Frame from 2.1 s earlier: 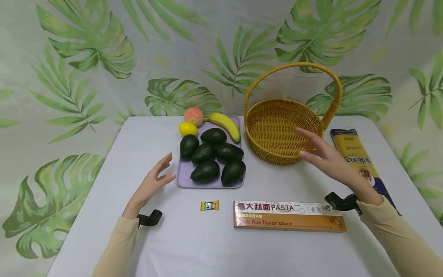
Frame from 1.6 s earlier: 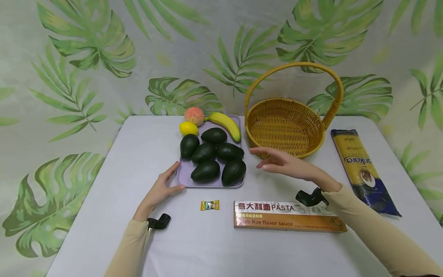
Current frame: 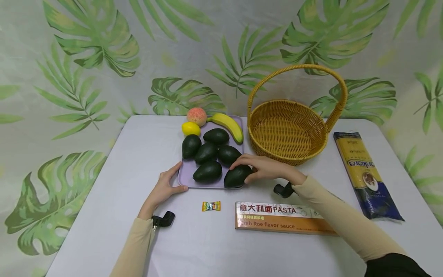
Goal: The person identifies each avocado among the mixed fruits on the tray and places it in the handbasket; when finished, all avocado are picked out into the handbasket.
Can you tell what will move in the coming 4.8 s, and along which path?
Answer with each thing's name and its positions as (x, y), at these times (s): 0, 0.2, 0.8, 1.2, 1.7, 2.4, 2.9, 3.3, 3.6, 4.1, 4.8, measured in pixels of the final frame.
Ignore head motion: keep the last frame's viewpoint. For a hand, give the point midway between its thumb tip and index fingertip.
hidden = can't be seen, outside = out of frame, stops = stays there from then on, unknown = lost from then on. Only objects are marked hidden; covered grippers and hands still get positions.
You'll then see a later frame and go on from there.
dark green avocado: (237, 176) (242, 172) (279, 128) (283, 117) (282, 113) (280, 117) (281, 121) stops
right hand: (240, 175) (245, 170) (282, 128) (285, 116) (283, 110) (281, 114) (286, 116) (270, 128) (244, 151) (216, 170) (210, 176)

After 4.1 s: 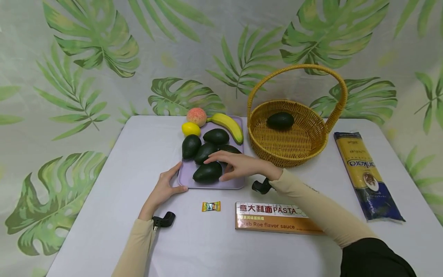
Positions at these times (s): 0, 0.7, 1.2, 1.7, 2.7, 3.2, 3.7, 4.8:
dark green avocado: (208, 172) (208, 176) (218, 170) (265, 142) (302, 127) (302, 130) stops
right hand: (216, 170) (210, 177) (223, 170) (271, 139) (301, 124) (303, 130) (300, 128) (236, 155)

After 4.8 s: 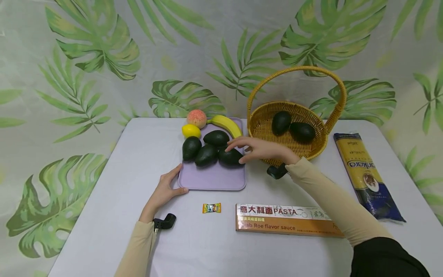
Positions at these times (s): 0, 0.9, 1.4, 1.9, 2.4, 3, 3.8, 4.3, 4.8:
dark green avocado: (231, 157) (238, 159) (253, 144) (281, 122) (280, 118) (270, 118) (264, 124) stops
right hand: (236, 156) (234, 158) (254, 138) (285, 113) (283, 109) (267, 111) (275, 117) (269, 128) (239, 150)

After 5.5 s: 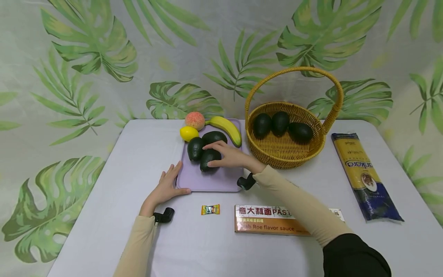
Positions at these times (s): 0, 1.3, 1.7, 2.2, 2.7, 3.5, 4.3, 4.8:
dark green avocado: (210, 160) (271, 130) (280, 130) (262, 141) stops
right hand: (209, 156) (272, 130) (279, 130) (265, 143) (271, 136) (233, 145) (197, 146) (195, 149)

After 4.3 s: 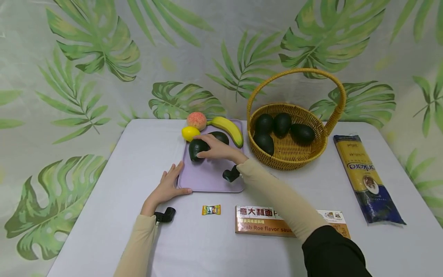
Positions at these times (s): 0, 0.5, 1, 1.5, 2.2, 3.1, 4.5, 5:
dark green avocado: (199, 150) (199, 151) (211, 148) (257, 136) (296, 135) (281, 142) stops
right hand: (199, 146) (196, 149) (209, 145) (258, 133) (294, 131) (286, 137) (220, 140) (214, 143)

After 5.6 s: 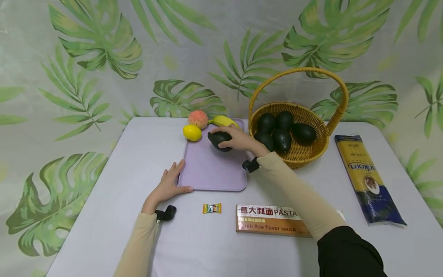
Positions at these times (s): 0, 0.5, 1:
dark green avocado: (221, 140) (256, 135) (308, 133)
right hand: (218, 138) (257, 131) (309, 127)

